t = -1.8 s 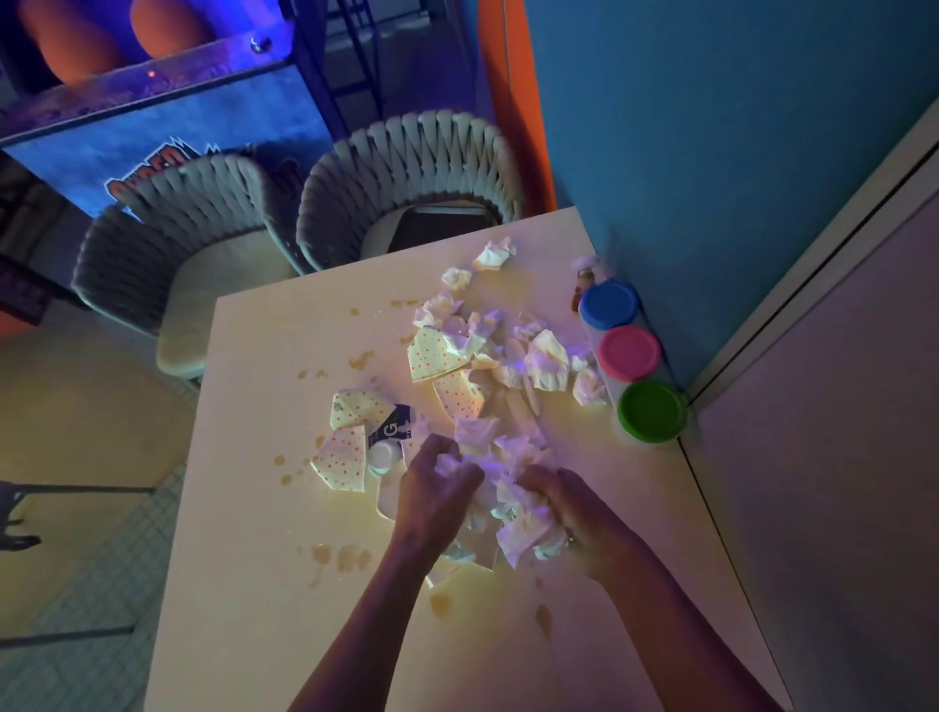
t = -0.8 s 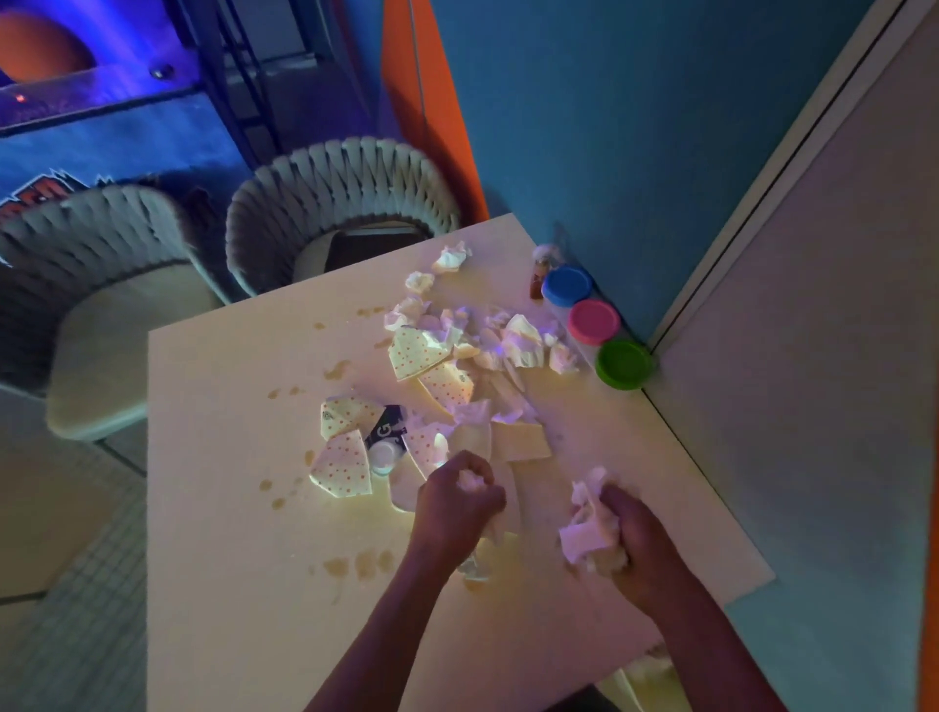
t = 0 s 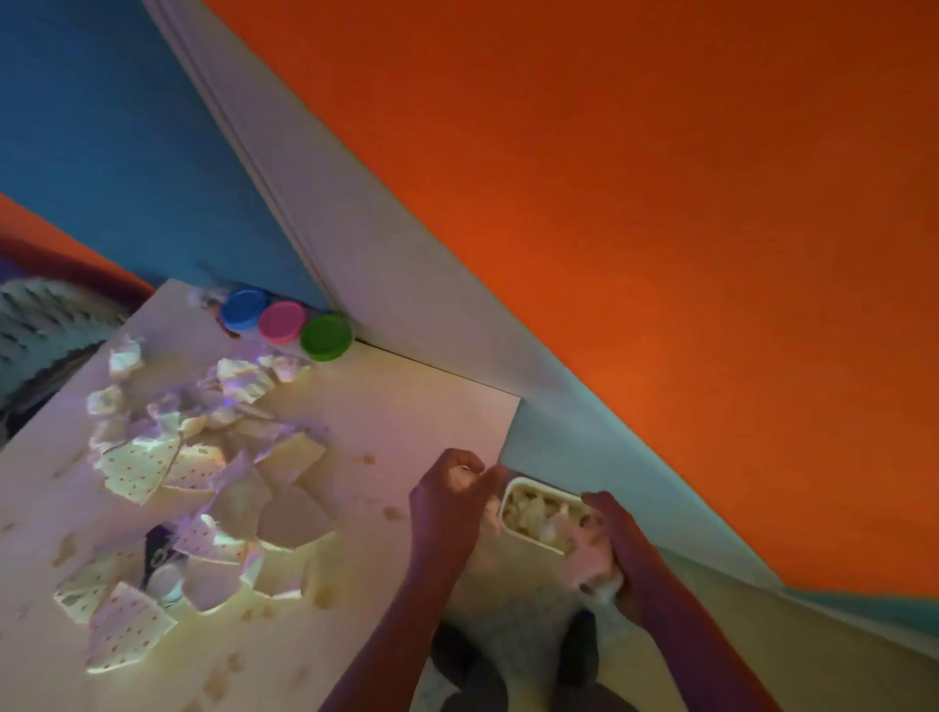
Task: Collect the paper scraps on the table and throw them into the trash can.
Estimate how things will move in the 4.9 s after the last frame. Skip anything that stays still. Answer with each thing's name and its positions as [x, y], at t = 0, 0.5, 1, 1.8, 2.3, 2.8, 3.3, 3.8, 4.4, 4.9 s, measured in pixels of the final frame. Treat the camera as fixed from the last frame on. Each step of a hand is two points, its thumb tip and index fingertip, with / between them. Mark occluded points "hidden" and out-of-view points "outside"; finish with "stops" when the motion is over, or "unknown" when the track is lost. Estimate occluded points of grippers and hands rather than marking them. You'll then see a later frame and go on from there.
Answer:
large bunch of crumpled tissues: [590, 555] [653, 596] [643, 593] [588, 562] [561, 524] [555, 519] hidden hidden hidden hidden
small bunch of crumpled tissues: [469, 484] [589, 559] [577, 550] [556, 546] [541, 513] hidden hidden hidden hidden hidden
left hand: [502, 468]/[482, 473] [600, 503]/[583, 519] [591, 507]/[574, 512] [554, 503]/[542, 504] [535, 498]/[526, 489] [546, 515]/[539, 504] [551, 521]/[548, 511] [560, 533]/[552, 516] [571, 539]/[554, 502] [461, 538]/[440, 496]
right hand: [580, 490]/[564, 523] [657, 570]/[647, 578] [653, 537]/[631, 567] [597, 563]/[601, 558] [562, 521]/[570, 508] [554, 529]/[558, 512] [560, 532]/[562, 510] [583, 562]/[592, 529] [615, 572]/[619, 519] [479, 536]/[469, 478]

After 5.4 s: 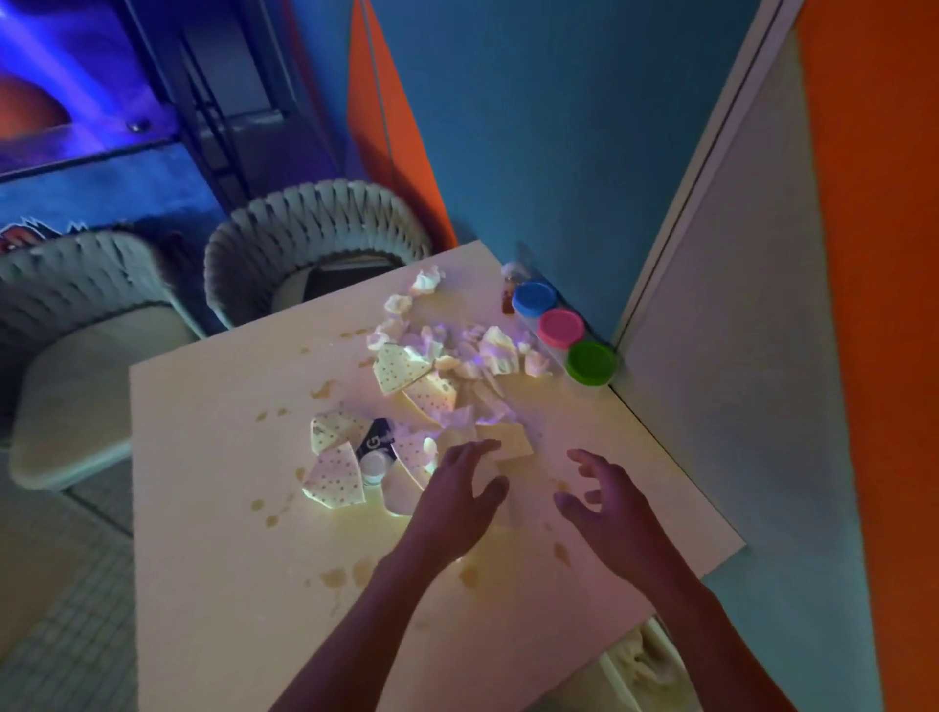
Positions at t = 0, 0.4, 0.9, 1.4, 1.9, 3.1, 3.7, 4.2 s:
left hand: [501, 480]/[496, 442] [443, 431]/[436, 404] [462, 412]/[440, 407] [461, 415]/[462, 406] [467, 403]/[461, 392] [420, 371]/[436, 362] [456, 362]/[429, 338] [450, 361]/[437, 354]
right hand: [559, 494]/[568, 450] [524, 444]/[526, 413] [505, 393]/[498, 374] [491, 375]/[480, 359] [482, 370]/[472, 352] [500, 352]/[490, 352] [485, 362]/[485, 330] [496, 358]/[494, 349]

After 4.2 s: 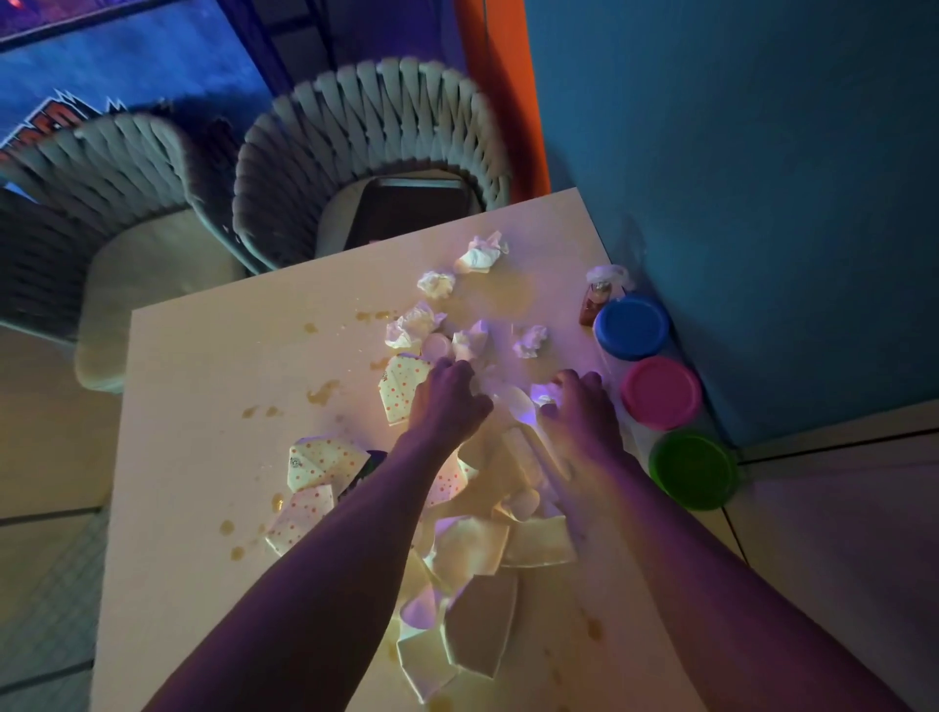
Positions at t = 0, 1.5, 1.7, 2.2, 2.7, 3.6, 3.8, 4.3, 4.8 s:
pointed crumpled white tissue: [481, 252] [481, 252] [481, 252] [481, 252] [463, 257] [508, 337] [523, 391] [582, 438] [577, 464]
small white tissue ball: [436, 285] [436, 285] [436, 285] [438, 279] [433, 294] [425, 319] [422, 299] hidden hidden
large crumpled white tissue: [544, 395] [519, 342] [521, 346] hidden hidden hidden hidden hidden hidden
crumpled white tissue: [588, 409] [588, 409] [588, 409] [588, 409] [588, 409] [588, 409] [588, 409] [588, 409] [566, 415]
left hand: [485, 399]/[472, 380] [475, 351]/[481, 320] [482, 350]/[486, 325] [445, 282]/[416, 278] [447, 281]/[441, 266] [408, 321]/[406, 304] [416, 307]/[426, 282] [542, 387]/[569, 351] [568, 395]/[577, 370]
right hand: [552, 410]/[555, 388] [522, 348]/[518, 320] [514, 352]/[523, 327] [506, 305]/[510, 314] [449, 266]/[471, 245] [501, 313]/[500, 328] [506, 380]/[526, 402] [555, 454]/[575, 407] [560, 456]/[589, 409]

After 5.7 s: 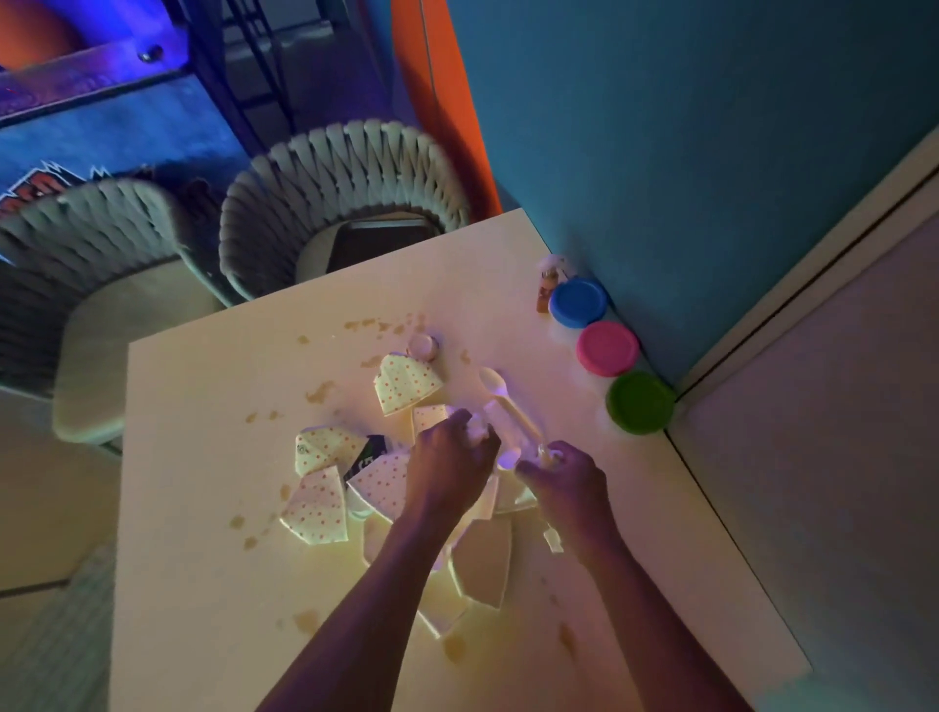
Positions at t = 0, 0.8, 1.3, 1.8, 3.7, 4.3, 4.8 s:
pointed crumpled white tissue: [550, 460] [657, 694] outside hidden hidden hidden hidden
small white tissue ball: [477, 427] [578, 637] outside outside hidden hidden hidden
left hand: [490, 425]/[475, 440] [595, 642]/[556, 658] outside outside [659, 691]/[659, 651] outside outside
right hand: [518, 464]/[533, 468] [627, 685]/[627, 683] outside outside [671, 696]/[688, 691] outside outside

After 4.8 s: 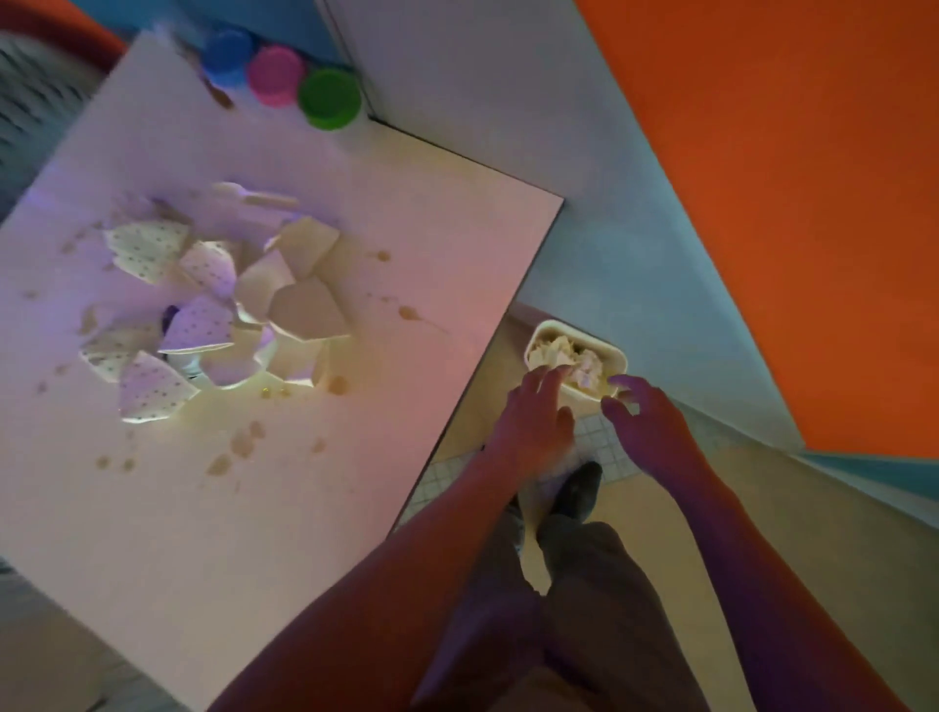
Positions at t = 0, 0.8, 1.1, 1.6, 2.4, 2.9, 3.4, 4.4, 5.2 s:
plain white bowl shards: [307, 310] [307, 310] [307, 310] [307, 310] [324, 322] [304, 330] [258, 368] [221, 416] [216, 422]
curved white bowl shard: [263, 285] [263, 285] [263, 285] [263, 285] [263, 285] [263, 285] [263, 303] [211, 331] [223, 341]
left hand: [563, 415]/[562, 369] [356, 368]/[321, 328] [299, 347]/[255, 319] [293, 347]/[251, 329] [289, 307]/[250, 298] [306, 328]/[256, 305] [252, 368]/[218, 352] [201, 411]/[180, 406] [203, 435]/[162, 413]
right hand: [603, 400]/[605, 381] [401, 320]/[395, 295] [344, 299]/[337, 269] [294, 312]/[255, 300] [316, 315]/[276, 299] [287, 320]/[269, 298] [254, 291]/[226, 270] [179, 319]/[169, 307] [192, 351]/[191, 303]

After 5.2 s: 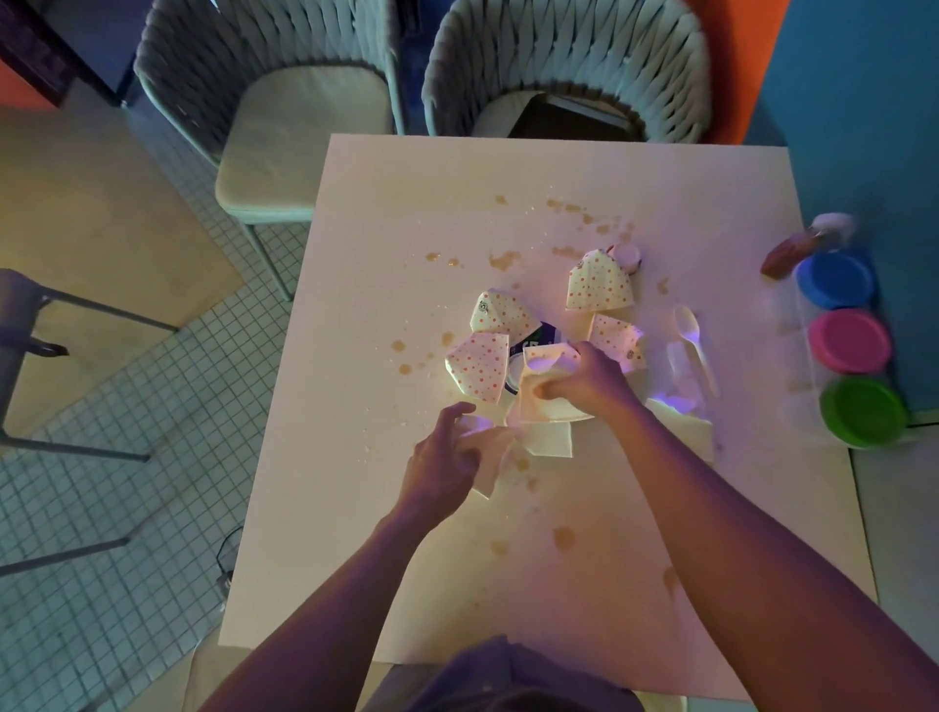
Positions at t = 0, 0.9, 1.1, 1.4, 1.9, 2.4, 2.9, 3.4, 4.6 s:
plain white bowl shards: [487, 455] [483, 454] [482, 457] [482, 461] [532, 497] [688, 682] outside outside [648, 632]
curved white bowl shard: [546, 389] [559, 430] [565, 436] [580, 435] [655, 493] outside outside outside [650, 663]
polka-dot bowl shard: [549, 360] [570, 399] [578, 402] [604, 400] [682, 459] hidden hidden hidden hidden
left hand: [474, 455]/[477, 408] [471, 459]/[469, 407] [469, 462]/[469, 410] [469, 464]/[469, 413] [519, 497]/[522, 443] [669, 677]/[698, 621] outside outside [646, 639]/[663, 626]
right hand: [534, 390]/[568, 348] [548, 437]/[558, 403] [554, 441]/[566, 411] [575, 433]/[603, 420] [656, 495]/[680, 484] outside outside outside [642, 673]/[657, 687]

